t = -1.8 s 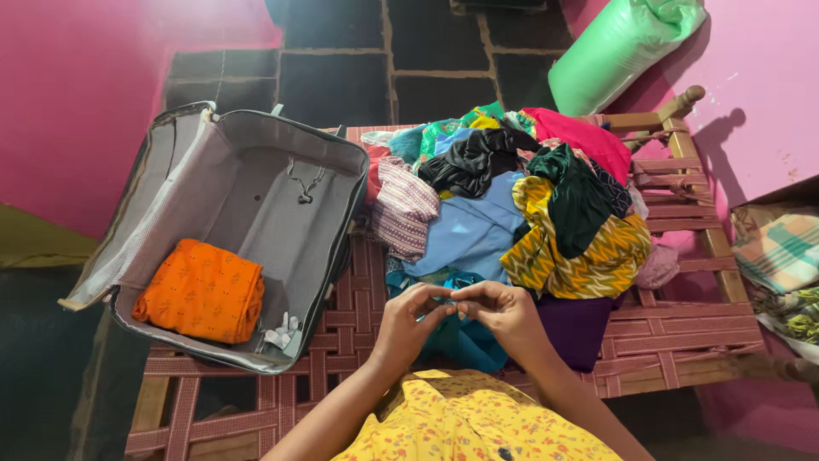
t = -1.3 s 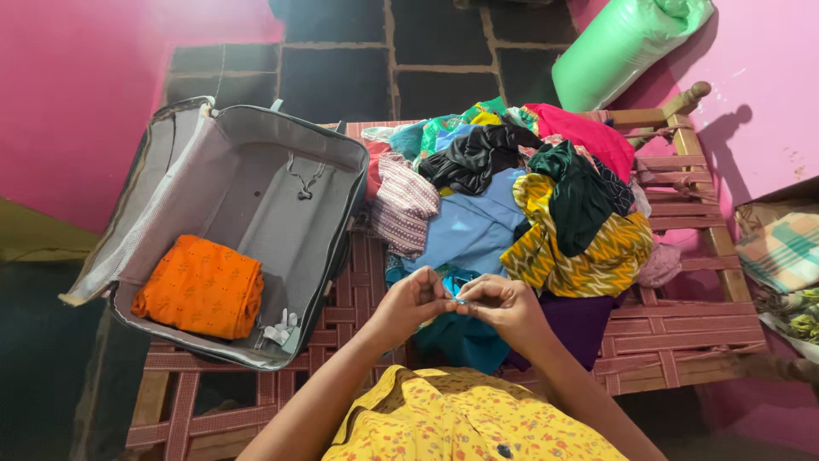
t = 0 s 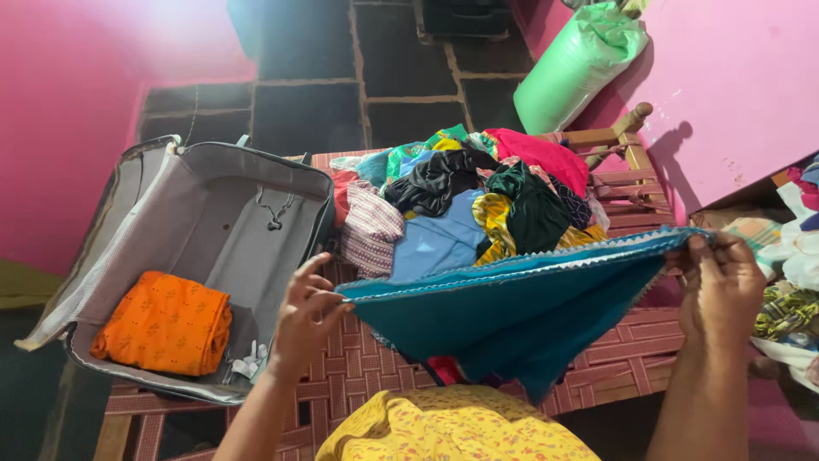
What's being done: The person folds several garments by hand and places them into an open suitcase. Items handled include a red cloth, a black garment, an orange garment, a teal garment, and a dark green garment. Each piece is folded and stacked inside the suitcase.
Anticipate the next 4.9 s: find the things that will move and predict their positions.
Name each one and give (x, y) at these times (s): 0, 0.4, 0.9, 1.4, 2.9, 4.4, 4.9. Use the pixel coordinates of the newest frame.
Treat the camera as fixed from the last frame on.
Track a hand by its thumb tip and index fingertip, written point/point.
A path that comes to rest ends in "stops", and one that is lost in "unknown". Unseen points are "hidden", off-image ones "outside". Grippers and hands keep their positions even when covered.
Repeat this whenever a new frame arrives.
teal cloth with white lace trim: (502, 315) (494, 316) (505, 314) (512, 294) (462, 286) (494, 275) (544, 216)
left hand: (351, 310)/(343, 304) (328, 290)/(314, 287) (329, 275)/(330, 268) (346, 266)/(343, 248) (463, 228)/(465, 215) (445, 264)/(436, 224) (425, 280)/(420, 274)
right hand: (694, 242)/(698, 245) (667, 255)/(675, 244) (676, 236)/(679, 229) (700, 213)/(704, 206) (476, 271)/(481, 200) (553, 253)/(456, 207) (609, 173)/(564, 117)

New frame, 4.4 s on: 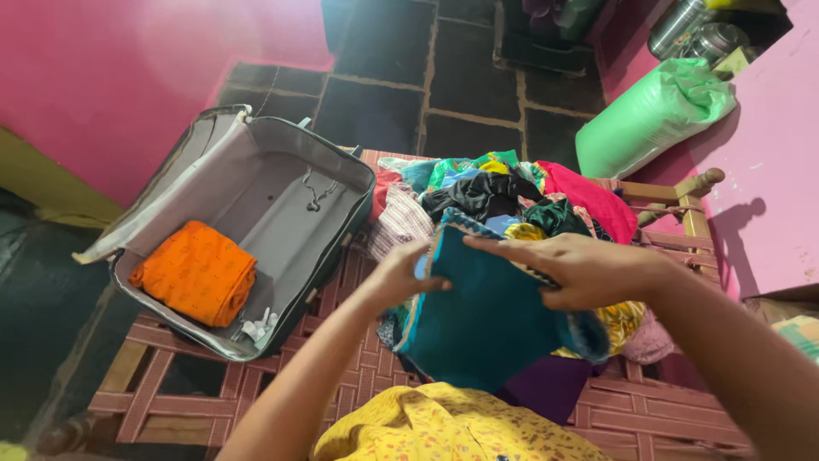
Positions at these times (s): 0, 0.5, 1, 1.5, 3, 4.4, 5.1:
teal cloth with white lace trim: (489, 311) (558, 265) (424, 323) (442, 281) (380, 324) (267, 281) (247, 270)
left hand: (447, 287)/(448, 245) (427, 297)/(425, 290) (391, 276)/(394, 283) (379, 268)/(379, 258) (332, 322)/(339, 293) (222, 305)/(219, 291) (224, 293)/(219, 286)
right hand: (550, 304)/(463, 234) (629, 238)/(593, 170) (487, 307)/(478, 307) (506, 294)/(507, 289) (420, 344)/(419, 320) (280, 248)/(271, 229) (280, 243)/(267, 235)

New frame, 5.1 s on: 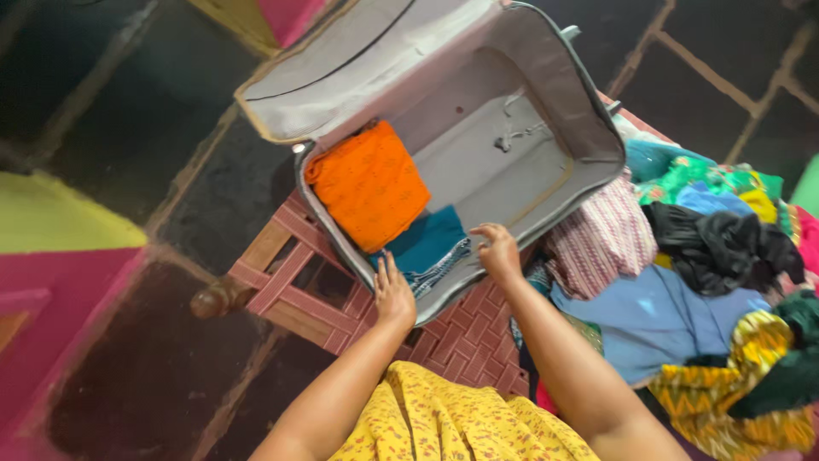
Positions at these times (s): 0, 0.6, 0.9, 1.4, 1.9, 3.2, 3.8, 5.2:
teal cloth with white lace trim: (425, 246) (464, 302) stops
dark green garment: (783, 362) (783, 362) (783, 362) (783, 397) (637, 443) outside outside (674, 450)
left hand: (404, 278)/(397, 262) (472, 327)/(478, 312) (540, 386)/(554, 379) outside/(661, 451) outside outside outside outside/(775, 457)
right hand: (483, 246)/(473, 229) (562, 367)/(560, 353) (710, 422)/(729, 415) (763, 457)/(769, 455) outside outside outside outside

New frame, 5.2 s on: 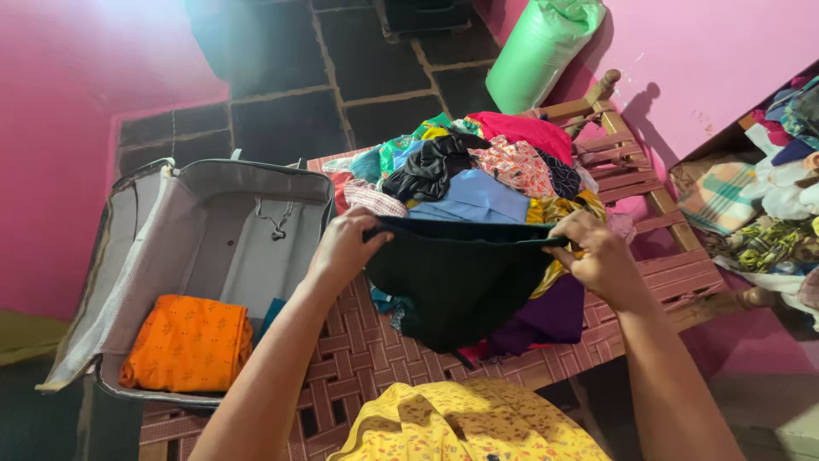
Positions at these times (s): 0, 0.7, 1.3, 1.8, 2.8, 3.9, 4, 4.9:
dark green garment: (454, 275) (507, 233) (498, 243) (486, 249) (450, 281) (532, 267) (537, 257) (542, 230)
left hand: (389, 238)/(380, 227) (402, 179)/(394, 136) (401, 160)/(384, 147) (440, 152)/(419, 151) (435, 244)/(430, 211) (466, 287)/(461, 258) (475, 293)/(470, 247) (487, 246)/(484, 231)
right hand: (542, 254)/(551, 234) (645, 175)/(678, 149) (666, 167)/(679, 145) (551, 163)/(558, 159) (464, 224)/(467, 196) (617, 224)/(604, 200) (615, 217)/(602, 197) (622, 160)/(609, 148)

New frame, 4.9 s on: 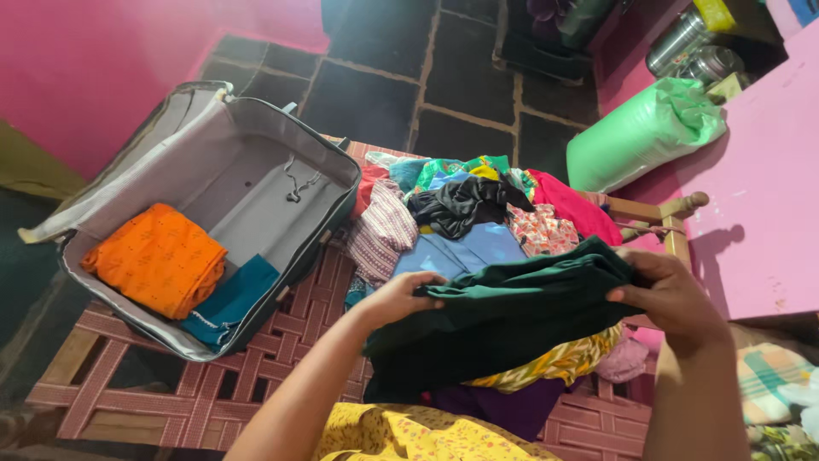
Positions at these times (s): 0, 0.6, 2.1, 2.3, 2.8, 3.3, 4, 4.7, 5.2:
dark green garment: (499, 320) (506, 308) (519, 302) (507, 291) (496, 302) (511, 302) (497, 317) (476, 325) (469, 310)
left hand: (441, 306)/(448, 290) (419, 267)/(425, 259) (440, 297)/(443, 285) (392, 266)/(395, 252) (417, 360)/(419, 351) (442, 347)/(444, 326) (420, 323)/(417, 299) (457, 308)/(462, 281) (416, 326)/(420, 318)
right hand: (611, 296)/(606, 277) (638, 282)/(631, 261) (589, 292)/(596, 264) (617, 287)/(620, 259) (552, 304)/(555, 277) (587, 322)/(588, 289) (593, 338)/(596, 300) (540, 330)/(535, 300) (537, 316)/(536, 288)

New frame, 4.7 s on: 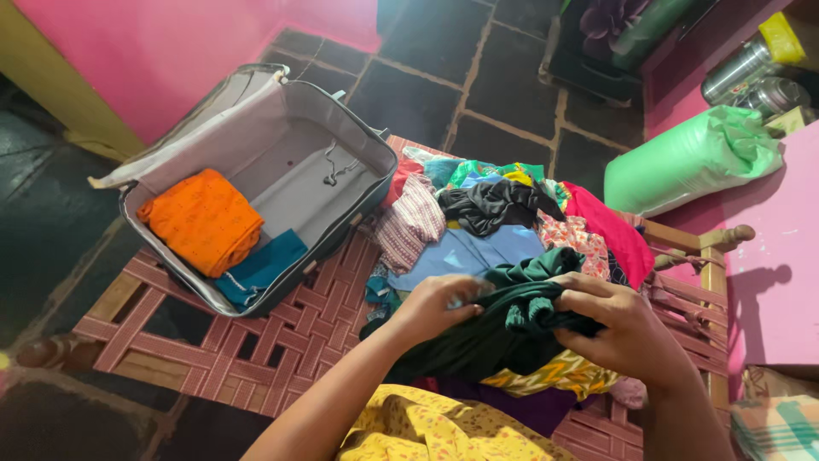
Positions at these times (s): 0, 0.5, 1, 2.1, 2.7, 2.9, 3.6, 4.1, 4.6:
dark green garment: (493, 323) (488, 308) (482, 291) (521, 287) (444, 335) (425, 338) (440, 322) (474, 328) (420, 325)
left hand: (475, 305)/(484, 280) (433, 318)/(437, 311) (444, 323)/(431, 313) (407, 316)/(405, 305) (453, 291)/(446, 287) (469, 299)/(457, 290) (353, 307)/(359, 280) (294, 272)/(291, 258) (311, 240)/(313, 239)
right hand: (558, 336)/(556, 304) (556, 320)/(558, 291) (544, 305)/(548, 276) (619, 263)/(648, 257) (508, 335)/(499, 294) (477, 338)/(461, 304) (542, 332)/(533, 300) (587, 366)/(590, 336) (550, 335)/(574, 321)

